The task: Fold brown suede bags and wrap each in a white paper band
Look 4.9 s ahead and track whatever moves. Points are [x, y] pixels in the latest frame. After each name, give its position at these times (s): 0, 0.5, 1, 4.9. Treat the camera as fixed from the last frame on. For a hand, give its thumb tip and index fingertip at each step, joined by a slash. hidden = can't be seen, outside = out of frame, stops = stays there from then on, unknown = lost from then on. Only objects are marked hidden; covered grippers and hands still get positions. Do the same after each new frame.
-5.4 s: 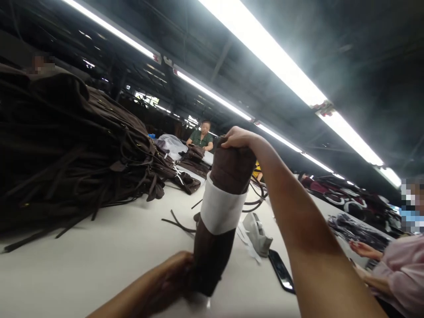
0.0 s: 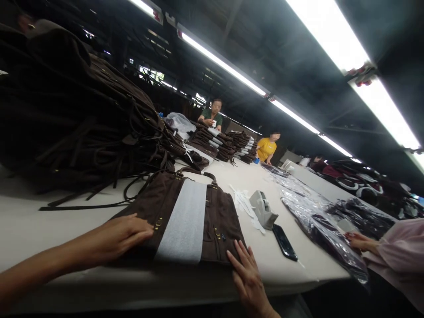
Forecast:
brown suede bag with white paper band: [181, 219] [182, 220] [182, 219] [193, 216]
left hand: [148, 236]/[159, 231] [181, 250]/[192, 226] [183, 250]/[192, 228] [173, 250]/[194, 227]
right hand: [237, 269]/[228, 252] [231, 241]/[240, 221] [224, 238]/[229, 221] [266, 214]/[273, 217]

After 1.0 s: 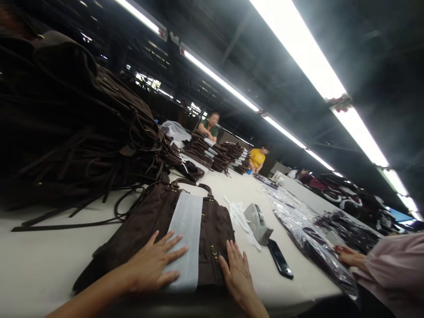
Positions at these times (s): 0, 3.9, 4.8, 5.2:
brown suede bag with white paper band: [178, 237] [189, 233] [217, 206] [216, 209]
left hand: [180, 275]/[189, 248] [165, 274]/[189, 245] [212, 234]/[219, 216] [219, 197]/[220, 192]
right hand: [221, 258]/[226, 238] [261, 228]/[267, 232] [273, 228]/[281, 228] [223, 212]/[223, 202]

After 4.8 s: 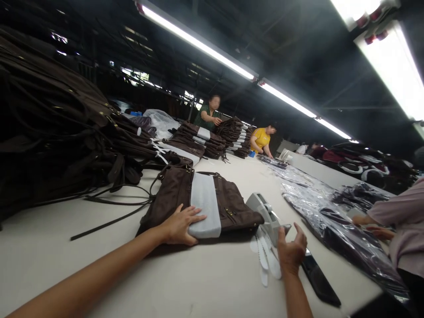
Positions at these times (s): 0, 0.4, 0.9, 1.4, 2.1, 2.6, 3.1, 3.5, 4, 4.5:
brown suede bag with white paper band: [202, 205] [200, 208] [201, 212] [198, 212] [205, 209] [212, 194] [208, 178] [208, 182] [211, 191] [206, 194]
left hand: [195, 246]/[206, 217] [204, 192]/[207, 185] [210, 184]/[209, 180] [209, 189]/[209, 182] [166, 226]/[166, 204] [188, 188]/[193, 176] [186, 176]/[189, 169] [181, 180]/[179, 182] [167, 194]/[166, 191] [113, 254]/[129, 236]
right hand: [282, 225]/[294, 223] [208, 213]/[209, 199] [202, 219]/[206, 206] [196, 243]/[199, 213] [220, 235]/[202, 216] [218, 211]/[211, 197] [214, 196]/[209, 184] [210, 204]/[210, 191] [203, 213]/[210, 201] [259, 230]/[257, 216]

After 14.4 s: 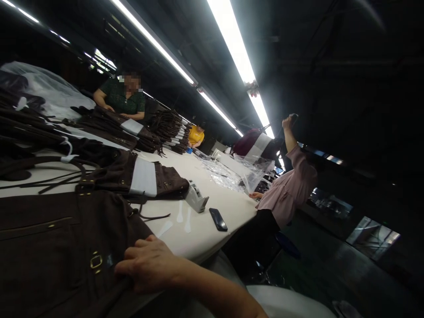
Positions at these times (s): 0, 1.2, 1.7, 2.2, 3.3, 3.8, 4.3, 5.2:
brown suede bag with front zip pocket: [56, 252] [34, 265] [16, 275] outside outside outside hidden outside
right hand: [127, 284]/[121, 277] outside/[113, 291] [114, 267]/[118, 259] [109, 291]/[119, 278] outside/[96, 301] outside/[44, 294] outside/[95, 299] [89, 286]/[101, 269]

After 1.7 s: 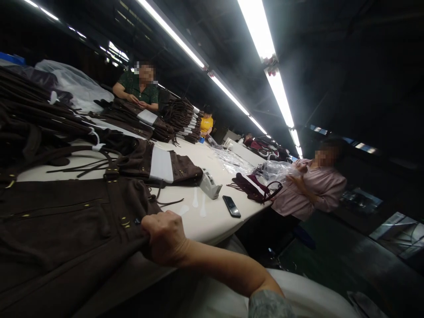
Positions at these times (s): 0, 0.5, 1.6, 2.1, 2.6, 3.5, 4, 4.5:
brown suede bag with front zip pocket: [66, 240] outside outside outside outside outside outside outside
right hand: [141, 241]/[144, 235] [138, 260]/[145, 250] [108, 294]/[129, 267] [90, 283]/[88, 256] [115, 281]/[127, 266] [123, 254]/[131, 241] [130, 272]/[136, 259] [113, 279]/[98, 244]

